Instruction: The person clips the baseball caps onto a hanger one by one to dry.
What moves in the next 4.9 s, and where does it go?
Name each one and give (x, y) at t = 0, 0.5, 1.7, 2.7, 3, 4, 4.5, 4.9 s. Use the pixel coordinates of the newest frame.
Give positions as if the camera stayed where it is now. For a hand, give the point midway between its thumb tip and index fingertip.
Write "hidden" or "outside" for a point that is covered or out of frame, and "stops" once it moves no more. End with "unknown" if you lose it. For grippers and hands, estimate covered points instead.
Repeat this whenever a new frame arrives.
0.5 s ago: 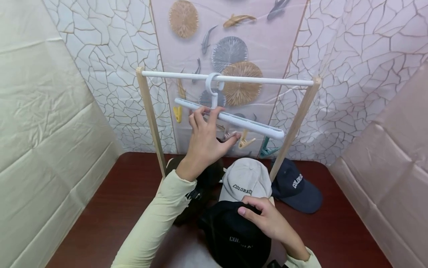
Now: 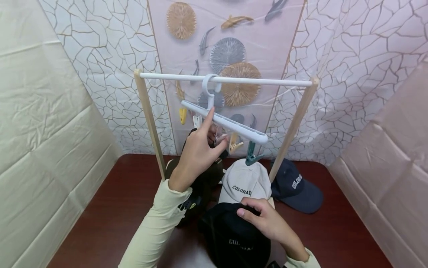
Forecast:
white plastic clip hanger: (215, 117) (209, 116) (195, 117) (198, 118) (197, 118) (199, 119) (200, 122) (203, 122)
black Colorado cap: (236, 234) (235, 232) (228, 225) (224, 204) (221, 197) (220, 185) (222, 182) (218, 184)
left hand: (224, 123) (216, 132) (200, 136) (205, 132) (204, 131) (206, 131) (208, 132) (211, 135)
right hand: (244, 213) (244, 212) (240, 207) (227, 180) (219, 170) (212, 153) (215, 148) (215, 149)

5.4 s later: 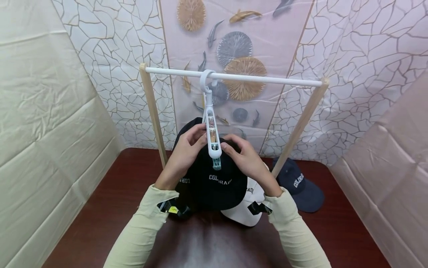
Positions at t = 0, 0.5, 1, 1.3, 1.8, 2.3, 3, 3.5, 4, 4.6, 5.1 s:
black Colorado cap: (219, 177) (220, 175) (230, 156) stops
left hand: (215, 131) (209, 134) (182, 133) (157, 131) (164, 131) (166, 137) (165, 139) (166, 145) (165, 150) (167, 156) (162, 149)
right hand: (224, 143) (236, 145) (279, 145) (302, 148) (294, 146) (287, 153) (290, 155) (293, 159) (292, 161) (288, 161) (292, 170)

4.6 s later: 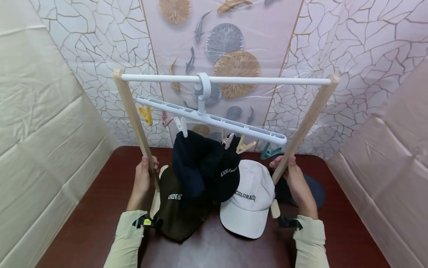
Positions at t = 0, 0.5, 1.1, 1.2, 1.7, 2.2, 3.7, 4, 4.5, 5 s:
white Colorado cap: (248, 198) (248, 198) (248, 198) (248, 198) (248, 198) (245, 197) (240, 204) (240, 204) (241, 205) (244, 207)
left hand: (158, 159) (153, 152) (155, 152) (161, 155) (184, 168) (203, 186) (225, 206) (225, 205) (222, 200) (215, 181)
right hand: (285, 158) (289, 167) (287, 171) (285, 170) (272, 166) (259, 165) (258, 170) (256, 169) (253, 171) (256, 172)

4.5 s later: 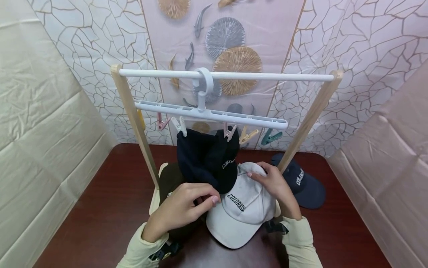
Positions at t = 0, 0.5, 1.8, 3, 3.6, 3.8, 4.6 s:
white plastic clip hanger: (202, 113) (202, 113) (200, 117) (198, 120) stops
white Colorado cap: (241, 204) (245, 206) (251, 218) (252, 211) (261, 192) (260, 189) (264, 187)
left hand: (222, 200) (215, 181) (263, 163) (233, 176) (215, 179) (211, 178) (211, 174)
right hand: (253, 169) (256, 171) (261, 167) (268, 183) (277, 172) (276, 168) (283, 166)

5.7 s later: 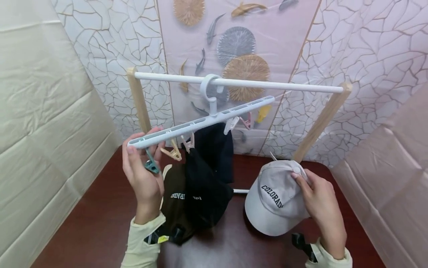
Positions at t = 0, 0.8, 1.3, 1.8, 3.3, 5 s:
white plastic clip hanger: (213, 119) (234, 122) (239, 118) (240, 120) (239, 125) (234, 123)
white Colorado cap: (276, 197) (277, 207) (278, 208) (278, 209) (274, 212) (274, 211)
left hand: (144, 137) (168, 115) (179, 107) (202, 98) (243, 108) (252, 118)
right hand: (296, 175) (293, 182) (292, 184) (292, 185) (284, 183) (284, 182)

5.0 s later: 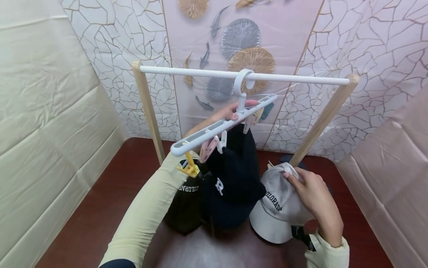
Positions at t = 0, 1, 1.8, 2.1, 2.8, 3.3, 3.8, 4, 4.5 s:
white Colorado cap: (278, 205) (273, 203) (271, 202) (268, 204) (269, 210) (273, 212) (282, 218) (283, 221) (271, 241)
left hand: (257, 112) (220, 115) (230, 158) (231, 151) (220, 142) (223, 145) (221, 144) (222, 146) (228, 149)
right hand: (288, 176) (284, 175) (280, 177) (276, 180) (280, 186) (287, 190) (288, 212) (287, 214) (288, 235)

